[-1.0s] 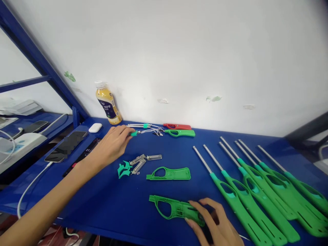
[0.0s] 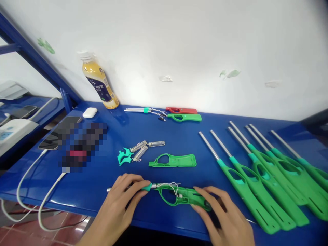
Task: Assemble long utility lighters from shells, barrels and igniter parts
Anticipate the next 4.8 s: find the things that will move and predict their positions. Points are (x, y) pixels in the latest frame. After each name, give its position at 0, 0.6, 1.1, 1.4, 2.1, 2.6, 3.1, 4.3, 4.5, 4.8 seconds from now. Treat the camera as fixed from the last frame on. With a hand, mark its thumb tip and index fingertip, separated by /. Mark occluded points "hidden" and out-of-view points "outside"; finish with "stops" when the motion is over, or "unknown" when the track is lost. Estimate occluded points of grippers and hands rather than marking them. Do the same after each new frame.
dark-handled screwdriver: (248, 220) (248, 220) (248, 220) (247, 219) (192, 207) (196, 212) (197, 213) (199, 217) stops
left hand: (142, 189)/(151, 183) (145, 188)/(157, 178) (144, 188)/(153, 186) (143, 187)/(157, 182) (141, 186)/(157, 184) (140, 186)/(161, 187) (139, 187)/(161, 188) (144, 188)/(159, 182) (145, 191)/(158, 182) (134, 183)/(147, 178)
right hand: (198, 206)/(196, 189) (198, 204)/(196, 188) (198, 205)/(196, 189) (199, 204)/(197, 188) (183, 198)/(178, 195) (188, 199)/(182, 196) (190, 200)/(183, 196) (194, 205)/(183, 198) stops

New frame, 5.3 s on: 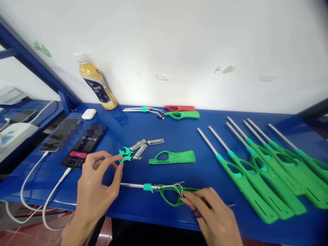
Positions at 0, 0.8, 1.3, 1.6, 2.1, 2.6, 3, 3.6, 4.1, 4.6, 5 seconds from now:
teal plastic trigger: (126, 159) (127, 164) (168, 195) (175, 198) (176, 196) (178, 194) (179, 193) (180, 195) (177, 197) stops
dark-handled screwdriver: (198, 213) (198, 213) (201, 215) (201, 215) (200, 214) (200, 214) (200, 215) (202, 219) (223, 210) (211, 212) (211, 213)
left hand: (121, 162)/(122, 158) (117, 165)/(120, 164) (151, 197)/(165, 190) (157, 196)/(172, 192) (155, 194)/(172, 190) (157, 191)/(172, 189) (158, 190)/(174, 188) (169, 201)/(178, 192) (147, 190)/(156, 186) (133, 164)/(135, 158) (136, 158)/(135, 156)
right hand: (194, 202)/(182, 193) (193, 204)/(183, 195) (197, 199)/(185, 195) (195, 202)/(185, 199) (200, 204)/(185, 199) (200, 205)/(185, 196) (201, 205)/(186, 197) (204, 211)/(187, 197) (197, 200)/(208, 182) (209, 200)/(193, 189) (213, 205)/(194, 193)

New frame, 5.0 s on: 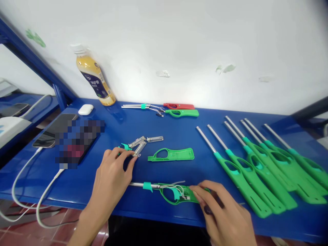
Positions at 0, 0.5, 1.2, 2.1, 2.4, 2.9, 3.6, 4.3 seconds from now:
metal barrel with teal collar and wires: (145, 185) (145, 185) (145, 185) (145, 185) (145, 185) (145, 185) (129, 184) (149, 186)
clear gas tank: (139, 148) (177, 202) (196, 189) (185, 201) (187, 205) (182, 209) (199, 195) (192, 183)
dark-handled screwdriver: (209, 208) (211, 226) (228, 220) (228, 235) (228, 238) (219, 243) (230, 227) (199, 198)
small metal valve lever: (138, 156) (138, 156) (140, 155) (174, 200) (176, 204) (174, 208) (189, 195) (188, 181)
left hand: (135, 155)/(134, 153) (152, 202)/(163, 196) (140, 153)/(140, 157) (172, 192)/(174, 199) (175, 197)/(174, 203) (179, 198)/(159, 203) (165, 191)/(170, 191) (162, 185)/(171, 188)
right hand: (211, 201)/(192, 190) (185, 205)/(179, 184) (201, 195)/(194, 186) (194, 204)/(185, 198) (196, 207)/(187, 200) (202, 215)/(180, 201) (211, 204)/(197, 193) (204, 193)/(189, 187)

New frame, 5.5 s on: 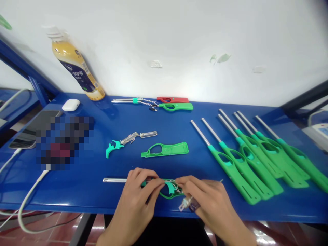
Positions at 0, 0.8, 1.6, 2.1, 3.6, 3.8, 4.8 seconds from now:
green lighter shell half (base): (178, 190) (183, 190) (188, 189) stops
clear gas tank: (187, 202) (194, 201) (198, 185) (195, 184) (194, 185) stops
dark-handled screwdriver: (195, 204) (202, 205) (215, 203) (211, 203) (214, 208) stops
small metal valve lever: (181, 207) (190, 205) hidden hidden hidden hidden hidden
left hand: (157, 181)/(165, 182) (171, 180)/(179, 178) (169, 182)/(182, 180) (170, 183)/(182, 181) (175, 181)/(181, 183) (174, 182)/(181, 184) (173, 183)/(181, 178)
right hand: (203, 194)/(182, 194) (195, 188)/(188, 198) (202, 188)/(190, 177) (194, 187)/(187, 175) (211, 190)/(189, 179) (206, 190)/(188, 179) (206, 190)/(191, 180)

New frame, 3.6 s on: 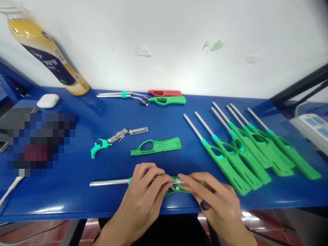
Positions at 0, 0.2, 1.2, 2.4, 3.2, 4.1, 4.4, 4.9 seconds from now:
dark-handled screwdriver: (206, 204) (204, 206) (204, 204) (201, 198) stops
left hand: (166, 180)/(173, 181) (165, 181)/(173, 182) (164, 181)/(172, 176) (156, 190)/(166, 180) (137, 180)/(142, 172) (132, 183)/(139, 188) (132, 179)/(141, 178) (123, 186)/(144, 181)
right hand: (203, 186)/(181, 177) (198, 186)/(180, 177) (198, 186)/(183, 177) (205, 192)/(179, 177) (206, 193)/(178, 177) (203, 190)/(178, 178) stops

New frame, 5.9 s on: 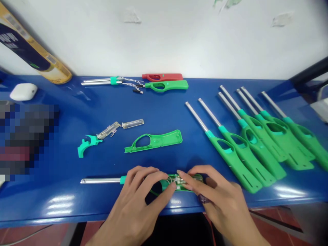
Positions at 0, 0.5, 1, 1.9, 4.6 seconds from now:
green lighter shell half (base): (176, 184) (178, 184) (176, 188) (173, 197) (170, 181)
green lighter shell half (cover): (155, 141) (155, 141) (155, 141) (174, 180) hidden
dark-handled screwdriver: (205, 198) (206, 196) (207, 174) (250, 216) hidden
left hand: (153, 188)/(176, 187) (156, 191)/(176, 187) (158, 192)/(176, 184) (104, 194)/(136, 177) (132, 186)/(148, 172)
right hand: (207, 186)/(179, 173) (202, 185)/(186, 182) (201, 161)/(180, 151) (215, 182)/(190, 172) unknown

